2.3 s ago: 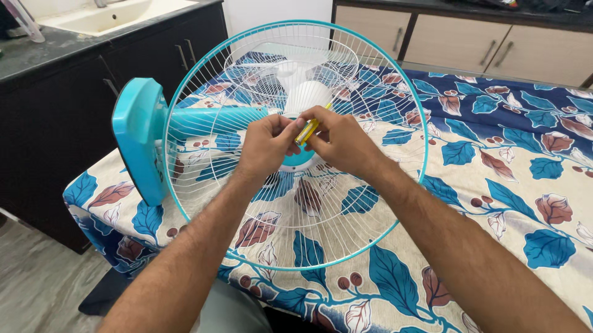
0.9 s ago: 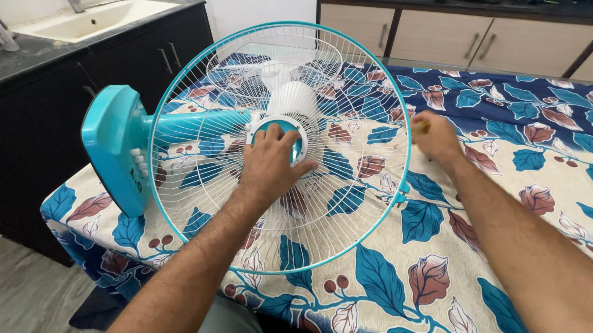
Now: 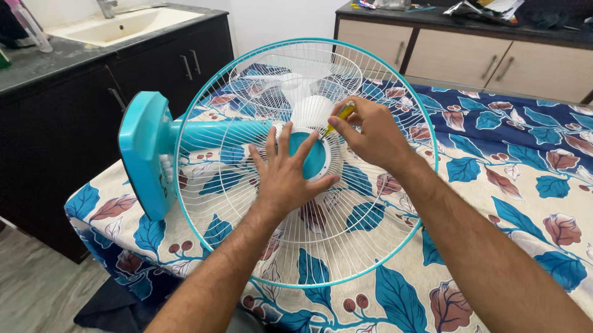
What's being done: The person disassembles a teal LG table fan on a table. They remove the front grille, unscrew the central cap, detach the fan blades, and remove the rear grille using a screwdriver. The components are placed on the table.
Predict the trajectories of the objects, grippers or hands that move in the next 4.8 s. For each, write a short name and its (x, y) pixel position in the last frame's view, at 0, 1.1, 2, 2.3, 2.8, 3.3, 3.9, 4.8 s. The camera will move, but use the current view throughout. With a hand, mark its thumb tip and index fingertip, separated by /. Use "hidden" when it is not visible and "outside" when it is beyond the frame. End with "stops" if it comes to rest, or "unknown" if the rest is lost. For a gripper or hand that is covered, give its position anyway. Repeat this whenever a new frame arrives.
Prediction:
yellow screwdriver: (340, 117) (319, 120) (318, 114) (319, 120) (316, 122) (311, 123) (308, 126) (318, 125)
left hand: (336, 183)/(318, 136) (319, 114)/(322, 102) (328, 116)/(313, 116) (327, 122)/(320, 119) (328, 125)/(310, 123) (328, 128)/(318, 124) (323, 126)/(305, 122) (324, 127)/(315, 124)
right hand: (332, 121)/(336, 116) (310, 131)/(310, 121) (318, 135)/(319, 130) (316, 137)/(321, 134) (312, 141)/(319, 136) (311, 142)/(310, 133) (307, 141)/(308, 134) (317, 141)/(315, 134)

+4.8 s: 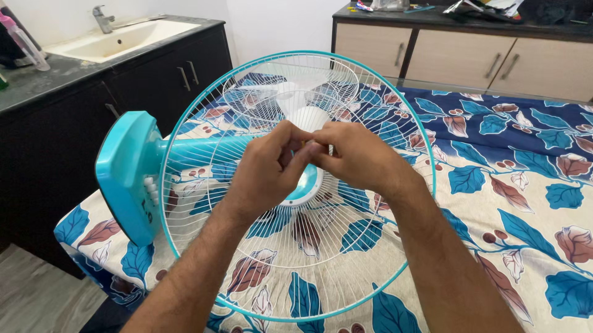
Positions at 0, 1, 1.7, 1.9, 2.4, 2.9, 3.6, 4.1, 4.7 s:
yellow screwdriver: (310, 144) (305, 144) (312, 143) (310, 142) (316, 141) (316, 145) (320, 146) (340, 126) (336, 138)
left hand: (316, 148)/(306, 144) (316, 149)/(301, 143) (319, 152)/(310, 129) (322, 150)/(305, 140) (322, 150)/(315, 135) (326, 154)/(315, 134) (323, 153)/(322, 134) (307, 169)/(313, 157) (308, 147)/(302, 148)
right hand: (310, 160)/(309, 152) (309, 159)/(313, 156) (310, 159)/(316, 156) (309, 159)/(315, 156) (311, 161)/(316, 156) (312, 160)/(315, 156) (313, 161)/(316, 158) (327, 139)/(325, 137) (328, 141)/(318, 133)

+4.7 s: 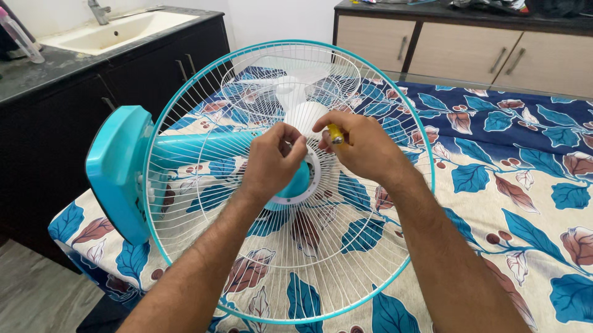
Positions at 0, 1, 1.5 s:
yellow screwdriver: (334, 134) (371, 126) (481, 173)
left hand: (305, 143)/(299, 144) (297, 170)/(296, 174) (292, 198)/(296, 196)
right hand: (325, 137)/(315, 129) (340, 123)/(343, 117) (467, 177)/(470, 178)

